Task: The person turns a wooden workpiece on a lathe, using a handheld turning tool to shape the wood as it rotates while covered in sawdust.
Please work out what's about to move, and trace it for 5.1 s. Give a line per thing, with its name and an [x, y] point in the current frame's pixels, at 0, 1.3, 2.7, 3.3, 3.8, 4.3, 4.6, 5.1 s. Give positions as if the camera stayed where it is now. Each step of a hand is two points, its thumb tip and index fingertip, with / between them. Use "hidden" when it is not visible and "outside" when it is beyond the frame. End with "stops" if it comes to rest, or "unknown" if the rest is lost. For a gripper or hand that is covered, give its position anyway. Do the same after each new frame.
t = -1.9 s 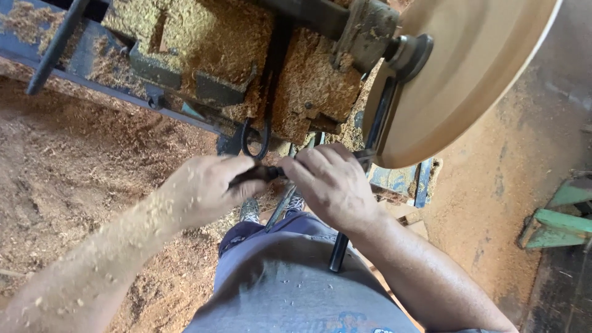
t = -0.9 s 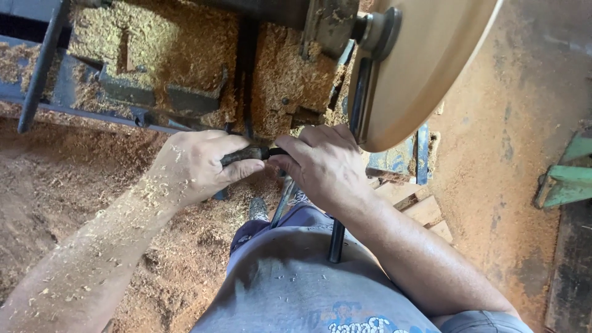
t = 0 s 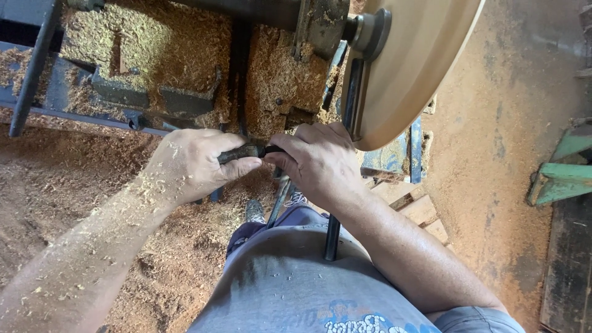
dark wood-turning chisel: [265, 150] [265, 147] [271, 146] [272, 144] stops
left hand: [255, 157]/[247, 150] [257, 159]/[249, 144] [266, 155]/[254, 143] [269, 155]/[253, 139] [271, 156]/[260, 148] [273, 150]/[258, 143] [271, 151]/[255, 140] [267, 150]/[255, 140]
right hand: [266, 155]/[271, 136] [267, 154]/[272, 136] [278, 151]/[277, 132] [278, 148]/[283, 132] [276, 147]/[289, 132] [277, 142]/[289, 128] [276, 140]/[287, 127] [276, 146]/[289, 130]

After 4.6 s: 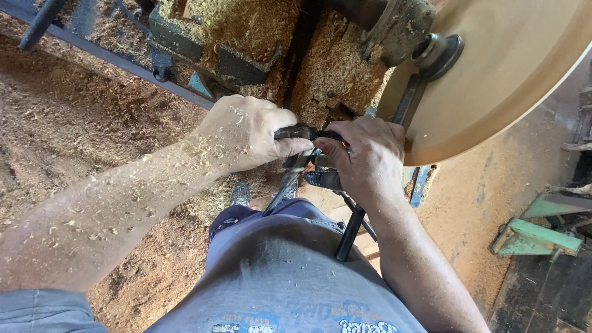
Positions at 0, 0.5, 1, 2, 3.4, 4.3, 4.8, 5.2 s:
left hand: [307, 142]/[290, 127] [304, 139]/[290, 127] [293, 139]/[288, 123] [300, 137]/[287, 123] [299, 138]/[289, 117] [310, 133]/[292, 114] [305, 131]/[293, 114] [305, 131]/[294, 113]
right hand: [319, 133]/[328, 123] [316, 138]/[328, 126] [312, 139]/[326, 127] [313, 137]/[326, 125] [316, 133]/[327, 120] [321, 123]/[331, 116] stops

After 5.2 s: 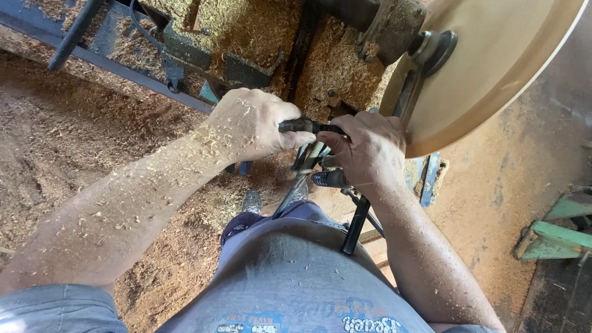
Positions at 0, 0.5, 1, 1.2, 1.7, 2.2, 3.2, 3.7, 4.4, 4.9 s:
dark wood-turning chisel: [316, 127] [318, 125] [319, 122] [324, 117] [324, 117] [324, 118] [330, 100] [331, 100] [328, 100] [326, 103]
left hand: [308, 135]/[297, 119] [310, 133]/[295, 118] [314, 129]/[295, 125] [320, 129]/[301, 120] [318, 128]/[299, 123] [316, 130]/[300, 120] [324, 113]/[301, 111] [320, 113]/[299, 112] stops
right hand: [321, 125]/[333, 117] [318, 121]/[327, 116] [324, 128]/[335, 115] [340, 120]/[344, 117] [344, 119]/[349, 124] [344, 120]/[349, 121] [341, 95]/[355, 104] [344, 97]/[351, 103] [345, 94]/[351, 110] [346, 107]/[352, 116]

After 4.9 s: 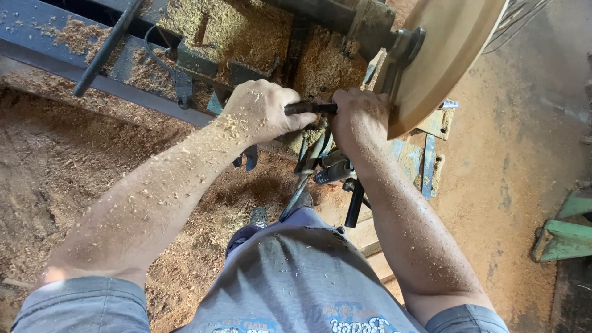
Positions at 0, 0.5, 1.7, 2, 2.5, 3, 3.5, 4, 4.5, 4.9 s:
left hand: [309, 116]/[290, 117] [310, 118]/[292, 116] [312, 118]/[294, 118] [311, 120]/[294, 117] [311, 120]/[298, 113] [311, 122]/[301, 109] [312, 125]/[301, 112] [311, 124]/[301, 114] stops

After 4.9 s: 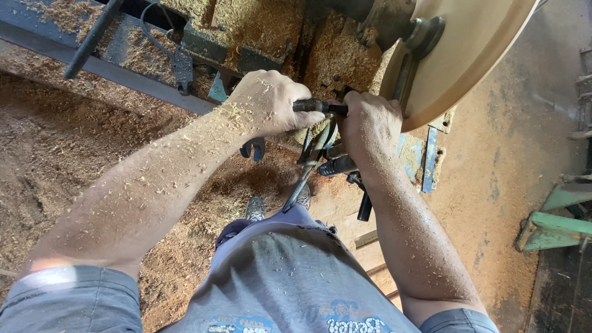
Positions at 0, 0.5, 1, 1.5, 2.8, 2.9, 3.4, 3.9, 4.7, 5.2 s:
dark wood-turning chisel: [326, 106] [319, 109] [344, 94] [346, 83] [339, 83] stops
left hand: [314, 117]/[304, 108] [312, 117]/[288, 118] [338, 96]/[315, 100] [338, 92]/[314, 86] [343, 93]/[304, 86] [344, 92]/[307, 84] [341, 94]/[307, 83] [330, 91]/[316, 83] stops
right hand: [336, 106]/[349, 110] [340, 113]/[340, 110] [344, 81]/[359, 97] [348, 71]/[367, 82] [347, 72]/[359, 84] [345, 71]/[358, 84] [344, 74]/[359, 82] [357, 87]/[358, 85] [351, 90]/[356, 88] [349, 92]/[355, 89]

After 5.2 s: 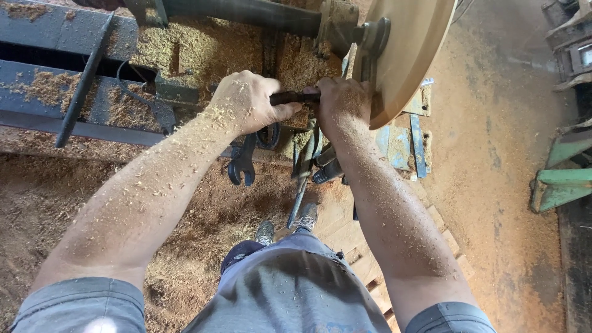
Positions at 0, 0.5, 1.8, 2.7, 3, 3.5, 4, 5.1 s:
left hand: [295, 109]/[277, 101] [293, 110]/[277, 104] [292, 112]/[274, 104] [290, 112]/[275, 105] [290, 113]/[275, 104] [291, 112]/[271, 106] [295, 109]/[268, 107] [295, 110]/[266, 109]

